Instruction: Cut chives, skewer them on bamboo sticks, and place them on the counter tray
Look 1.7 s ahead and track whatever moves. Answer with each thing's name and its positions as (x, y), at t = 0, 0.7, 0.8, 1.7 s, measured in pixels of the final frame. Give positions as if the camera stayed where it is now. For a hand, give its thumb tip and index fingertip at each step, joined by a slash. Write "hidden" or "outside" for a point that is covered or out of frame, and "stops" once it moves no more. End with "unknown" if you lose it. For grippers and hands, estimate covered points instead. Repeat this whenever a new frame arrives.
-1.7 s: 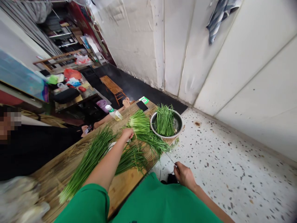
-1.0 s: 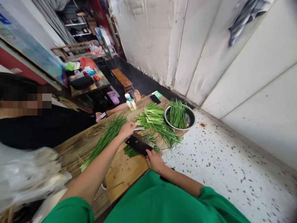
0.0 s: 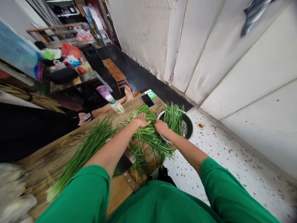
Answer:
right hand: (156, 126)/(156, 128) (156, 124)/(155, 125) (154, 123)/(154, 124) (157, 121)/(156, 119)

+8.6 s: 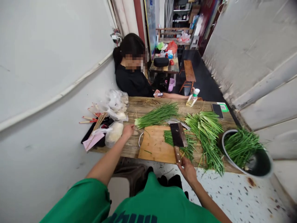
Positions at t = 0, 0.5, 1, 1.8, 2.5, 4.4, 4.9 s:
cleaver with wooden handle: (178, 136) (178, 136) (178, 134) (190, 145) (233, 222) outside outside
bunch of cut chive tips: (184, 143) (184, 143) (184, 143) (184, 143) hidden (247, 147) (254, 149)
right hand: (179, 163)/(181, 158) (178, 167)/(183, 164) (173, 155)/(174, 155) (192, 171)/(196, 161) outside outside outside

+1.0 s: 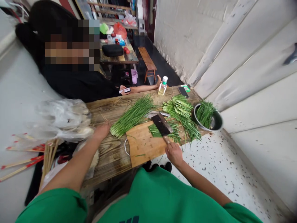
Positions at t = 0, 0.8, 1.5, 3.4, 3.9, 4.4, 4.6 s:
cleaver with wooden handle: (162, 126) (176, 131) (219, 169) (249, 177) (245, 171) (202, 151) (182, 149)
bunch of cut chive tips: (167, 131) (167, 131) hidden (209, 114) (214, 114) hidden hidden
right hand: (167, 147)/(168, 146) (188, 152)/(187, 143) (225, 195)/(223, 189) (256, 190)/(252, 190) (254, 186)/(250, 185) (217, 174)/(215, 166) (199, 171)/(195, 162)

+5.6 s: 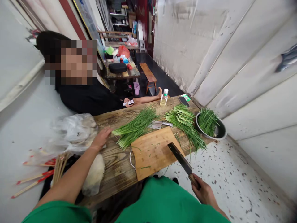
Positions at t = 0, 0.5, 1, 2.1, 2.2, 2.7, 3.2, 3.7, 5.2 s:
cleaver with wooden handle: (181, 159) (185, 154) (186, 154) (176, 149) (175, 147) (170, 145) (170, 147) (168, 146) (183, 146)
handful of long chives: (130, 128) (108, 135) (113, 170) (137, 154) (136, 154) (134, 154) (133, 154) (133, 154) (165, 154)
left hand: (110, 133)/(113, 130) (80, 125)/(83, 118) (110, 150)/(103, 154) (164, 146)/(162, 139) (164, 146)/(162, 139) (163, 146)/(162, 139) (163, 147)/(161, 139) (163, 146)/(162, 139) (166, 143)/(162, 140)
right hand: (192, 184)/(192, 175) (200, 178)/(196, 168) (203, 177)/(198, 167) (185, 170)/(184, 160) (184, 168)/(183, 159) (179, 164)/(178, 158) (178, 165)/(177, 161) (176, 162)/(176, 159) (191, 165)/(188, 161)

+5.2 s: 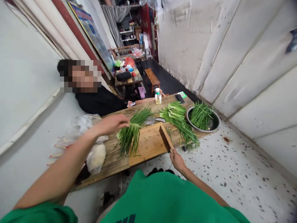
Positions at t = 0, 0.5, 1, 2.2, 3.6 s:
cleaver with wooden handle: (166, 138) (177, 141) (167, 138) (145, 141) (139, 140)
handful of long chives: (129, 136) (149, 127) hidden (144, 139) (145, 138)
right hand: (171, 154)/(171, 152) (181, 153)/(181, 150) (173, 159)/(174, 155) (152, 157)/(153, 154) (145, 152)/(145, 150)

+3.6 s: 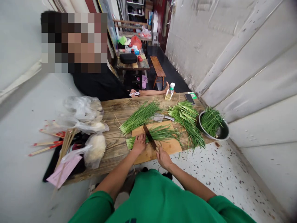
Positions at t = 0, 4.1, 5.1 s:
cleaver with wooden handle: (150, 138) (161, 146) (197, 163)
handful of long chives: (153, 135) (163, 130) (176, 133)
right hand: (157, 152)/(156, 149) (175, 161)/(172, 158) (210, 194)/(207, 184)

